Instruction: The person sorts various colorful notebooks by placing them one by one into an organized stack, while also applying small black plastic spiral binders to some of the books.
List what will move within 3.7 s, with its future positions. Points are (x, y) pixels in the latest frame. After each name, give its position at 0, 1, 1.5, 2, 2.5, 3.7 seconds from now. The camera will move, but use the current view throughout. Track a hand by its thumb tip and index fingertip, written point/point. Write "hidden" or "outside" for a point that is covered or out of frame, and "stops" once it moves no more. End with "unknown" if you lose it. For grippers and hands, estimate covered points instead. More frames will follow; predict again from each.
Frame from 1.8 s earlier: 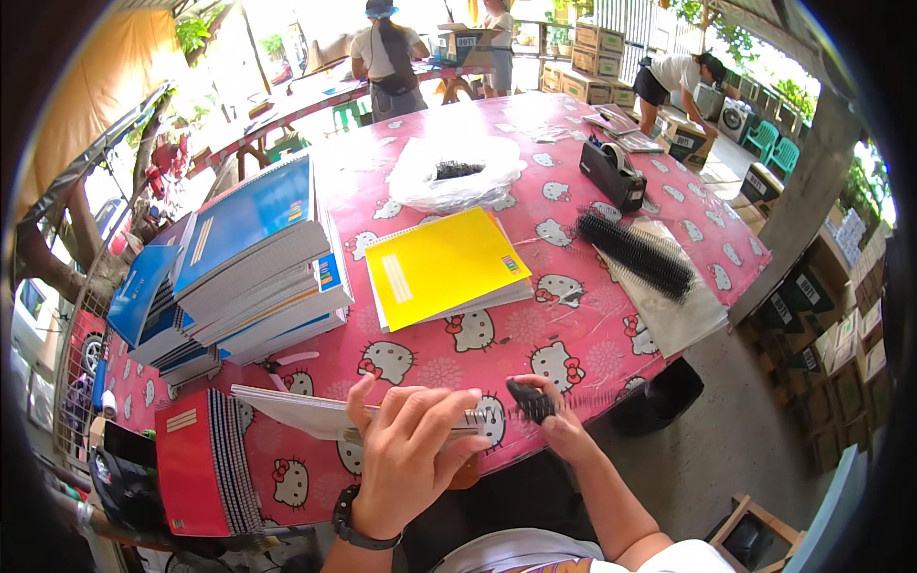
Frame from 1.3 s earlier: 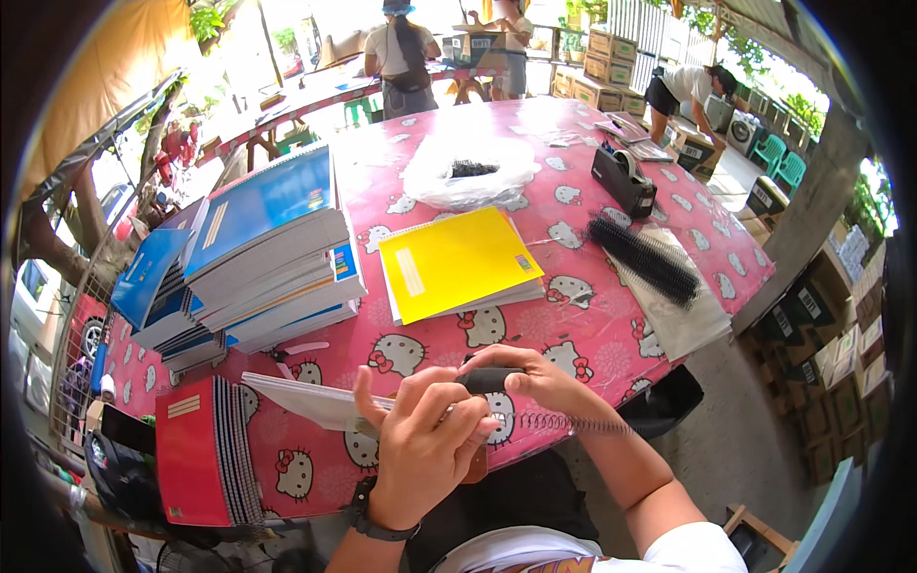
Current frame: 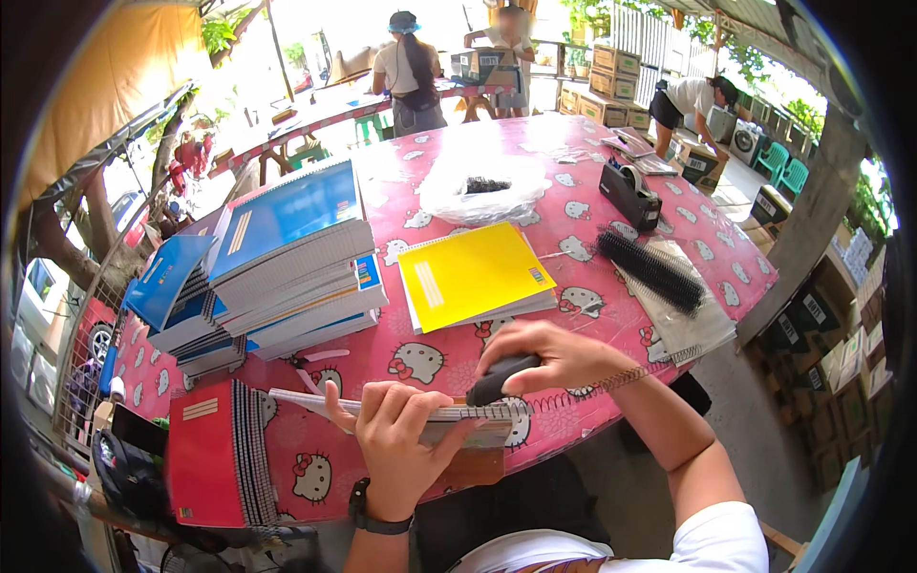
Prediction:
beige notebook: (408, 420) (404, 422) (400, 424) (396, 432) (450, 418) (454, 432)
black rubber grip pad: (500, 380) (462, 373) (443, 393) (420, 406) (479, 382) (448, 353)
black spiral coil: (552, 400) (535, 414) (466, 434) (444, 449) (554, 447) (560, 441)
left hand: (475, 419)/(445, 408) (459, 421)/(392, 368) (326, 408)/(319, 368) (333, 413)/(320, 397) (402, 375)/(398, 357) (455, 420)/(457, 402)
right hand: (504, 398)/(486, 373) (456, 390)/(446, 357) (442, 407)/(425, 382) (434, 437)/(404, 393) (509, 389)/(463, 375) (475, 378)/(465, 354)

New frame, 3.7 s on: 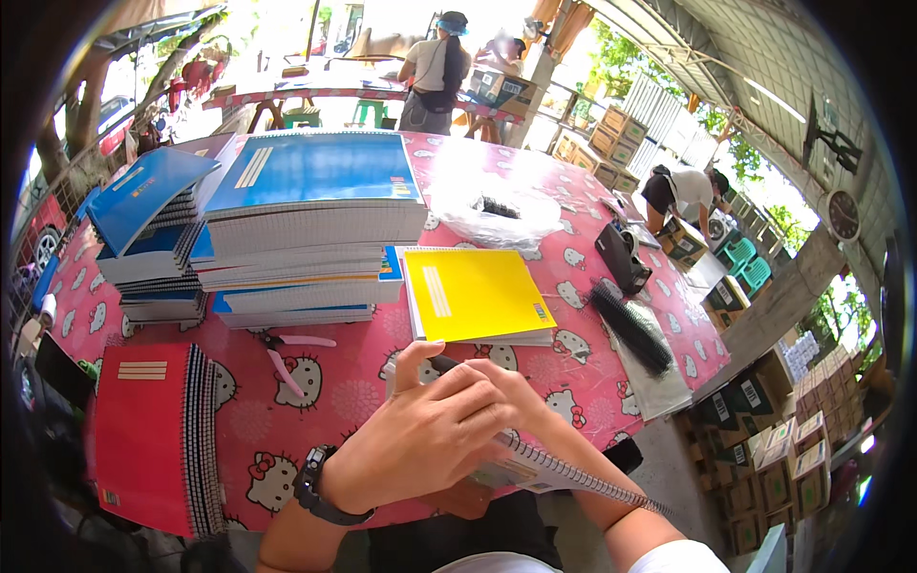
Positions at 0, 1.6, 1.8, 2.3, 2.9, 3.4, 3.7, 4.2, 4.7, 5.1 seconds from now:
beige notebook: (504, 458) (517, 458) (498, 443) (496, 444) (503, 437) (498, 434) (501, 436) (518, 422) (585, 406) (569, 408)
black rubber grip pad: (446, 367) (558, 374) (533, 399) (520, 381) (519, 375) (481, 358) (472, 356) (571, 377) stops
black spiral coil: (573, 473) (592, 477) (581, 470) (548, 451) (540, 421) (528, 419) (533, 423) (529, 392) (562, 385) (560, 401)
left hand: (503, 446)/(514, 428) (504, 421)/(505, 379) (461, 397)/(441, 346) (449, 398)/(434, 369) (443, 385)/(431, 352) (428, 365)/(433, 335) (418, 364)/(430, 336) (454, 410)/(443, 394) (403, 448)/(389, 431) (399, 445)/(383, 439)
right hand: (470, 398)/(463, 371) (551, 404)/(563, 368) (538, 418)/(531, 392) (531, 394)/(516, 369) (522, 380)/(515, 350) (496, 381)/(492, 353) (489, 382)/(480, 358) (588, 393)/(581, 382) (446, 451)/(430, 428) (424, 457)/(423, 431)

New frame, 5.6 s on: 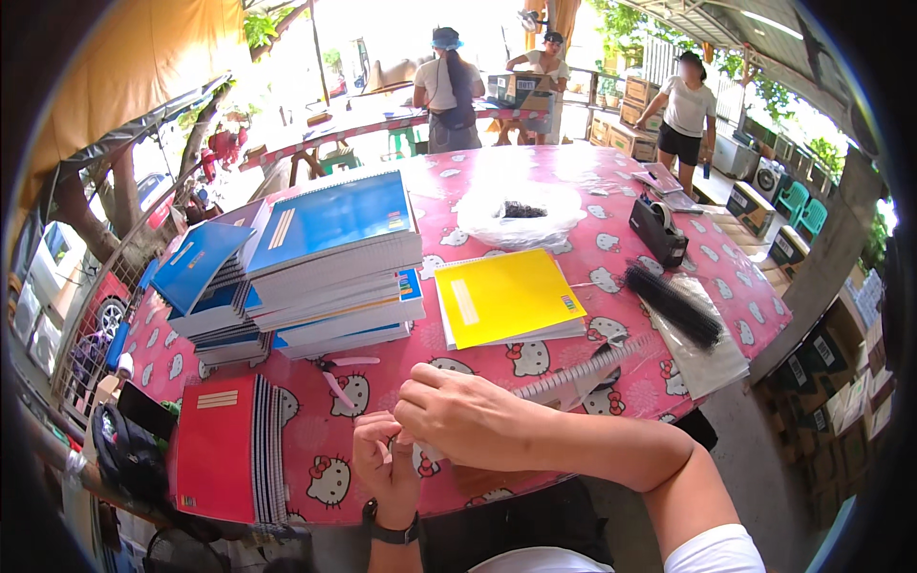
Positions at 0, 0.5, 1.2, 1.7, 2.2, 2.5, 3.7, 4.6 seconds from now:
beige notebook: (542, 393) (505, 412) (185, 460) (217, 451) (286, 374) stops
black spiral coil: (542, 385) (499, 396) (126, 429) (180, 443) hidden hidden hidden hidden
yellow notebook: (507, 297) (507, 297) (507, 297) (507, 297) (507, 297) (507, 297) (503, 290) (532, 306)
left hand: (409, 433)/(395, 431) (425, 434)/(423, 418) (141, 494)/(144, 498) (189, 495)/(187, 501) (190, 449)/(171, 444) (476, 373)/(473, 348) (460, 336)/(457, 334) (412, 351)/(406, 325)
right hand: (414, 439)/(417, 424) (583, 364)/(582, 306) (660, 368)/(661, 358) (654, 371)/(655, 362) (639, 374)/(644, 361) (586, 383)/(599, 357) (579, 288)/(563, 295) (643, 362)/(641, 336)

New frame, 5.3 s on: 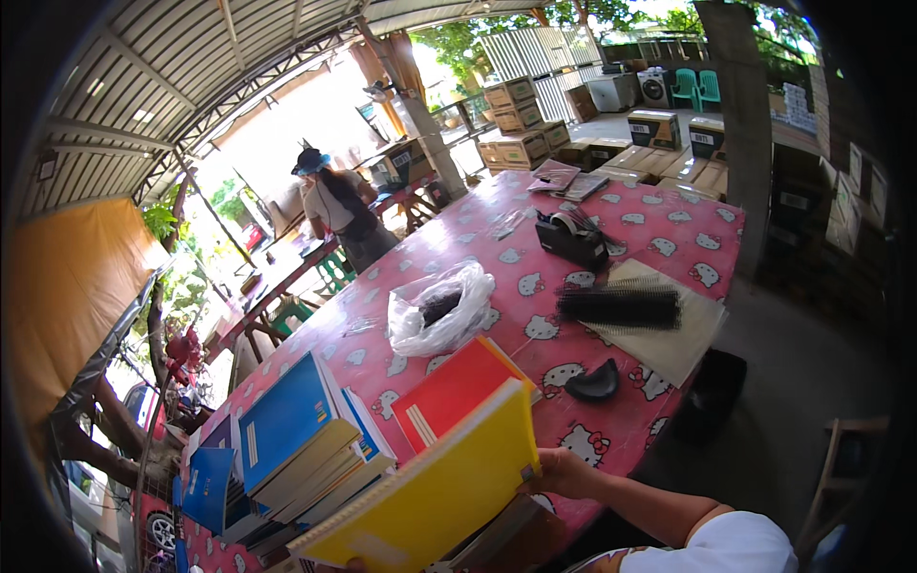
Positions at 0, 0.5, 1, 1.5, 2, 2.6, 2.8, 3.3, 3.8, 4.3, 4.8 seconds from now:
yellow notebook: (430, 494) (448, 508) (440, 527) (424, 517) (427, 514) (437, 507) (435, 509) (408, 501) (413, 496) (410, 492) (409, 503)
black spiral coil: hidden hidden hidden hidden hidden hidden (541, 480) (534, 438) (601, 427) (538, 449) (532, 466)
left hand: (364, 568)/(356, 539) (384, 557)/(368, 517) (358, 555)/(353, 524) (325, 530)/(320, 509) (336, 522)/(334, 508) (341, 516)/(346, 501) (339, 510)/(347, 499) (506, 484)/(463, 451) (515, 460)/(483, 434) (489, 474)/(483, 461) (486, 491)/(484, 487)
right hand: (520, 487)/(513, 472) (528, 517)/(514, 485) (510, 527)/(511, 475) (532, 465)/(522, 441) (615, 343)/(618, 331) (576, 410)/(572, 400) (526, 489)/(517, 475) (526, 464)/(525, 455) (589, 402)/(572, 379) (533, 456)/(504, 437) (529, 468)/(502, 468)

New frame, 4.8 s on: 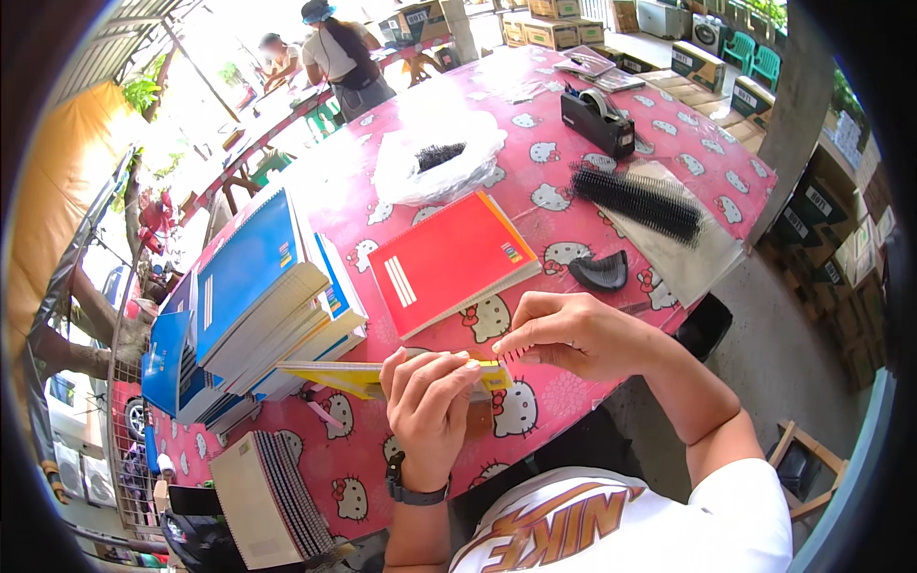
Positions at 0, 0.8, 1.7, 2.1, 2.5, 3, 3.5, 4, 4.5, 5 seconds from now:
black rubber grip pad: (599, 272) (599, 272) (594, 266) (563, 391) (565, 305) (516, 326) (496, 331) (465, 309) (438, 310) (426, 307)
yellow notebook: (380, 380) (375, 381) (369, 376) (373, 379) (376, 377) (371, 375) (381, 379) (412, 366) (403, 372) (401, 380)
black spiral coil: (537, 352) (543, 352) (555, 347) (532, 347) (534, 343) (564, 350) (560, 355) (541, 335) (521, 351) (498, 353)
left hand: (475, 374)/(475, 368) (490, 368)/(487, 353) (504, 367)/(497, 355) (505, 354)/(494, 347) (505, 357)/(494, 348) (501, 369)/(482, 361) (476, 366)/(442, 362) (455, 357)/(419, 354) (459, 364)/(380, 311) (448, 364)/(341, 320)
right hand: (532, 353)/(503, 348) (525, 364)/(491, 330) (602, 269)/(615, 255) (587, 412)/(557, 388) (613, 291)/(550, 284) (550, 309)/(502, 311) (522, 326)/(501, 321) (471, 327)/(470, 313) (450, 315)/(441, 311) (421, 335)/(424, 318)

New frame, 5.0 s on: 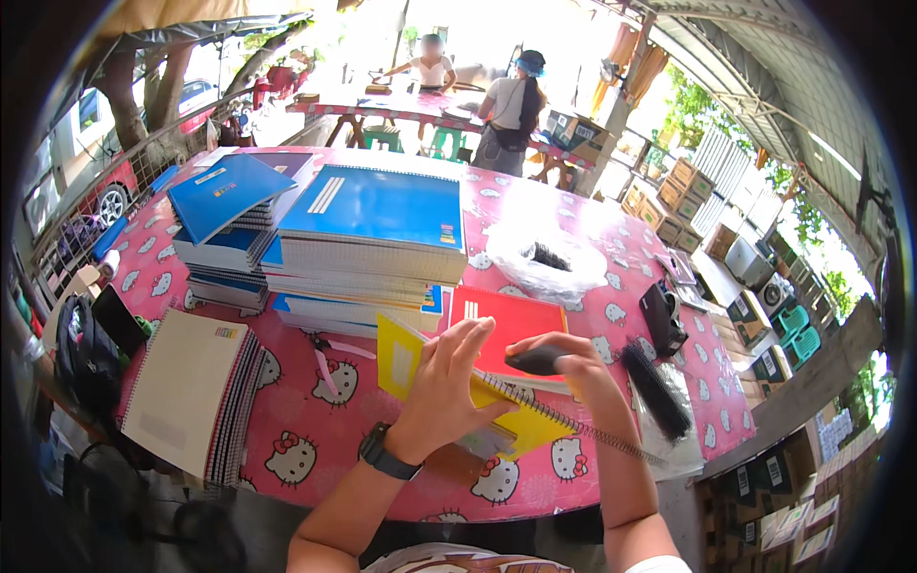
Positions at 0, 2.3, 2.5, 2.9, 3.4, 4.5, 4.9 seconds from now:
black rubber grip pad: (537, 360) (473, 321) (454, 319) (459, 327) (621, 435) stops
yellow notebook: (480, 397) (479, 392) (482, 388) (482, 391) (521, 412) (472, 418) (180, 405)
black spiral coil: (570, 423) (498, 380) (505, 376) (504, 379) (546, 402) (573, 430) (178, 395)
left hand: (513, 409)/(487, 320) (421, 342)/(404, 305) (418, 341)/(405, 310) (408, 340)/(406, 318) (463, 371)/(458, 345) (575, 437)/(570, 420) (49, 277)/(74, 267)
right hand: (530, 376)/(518, 365) (484, 323)/(454, 323) (460, 323)/(455, 314) (469, 332)/(463, 321) (648, 433)/(660, 418) (583, 439)/(591, 422) (687, 394)/(684, 380)

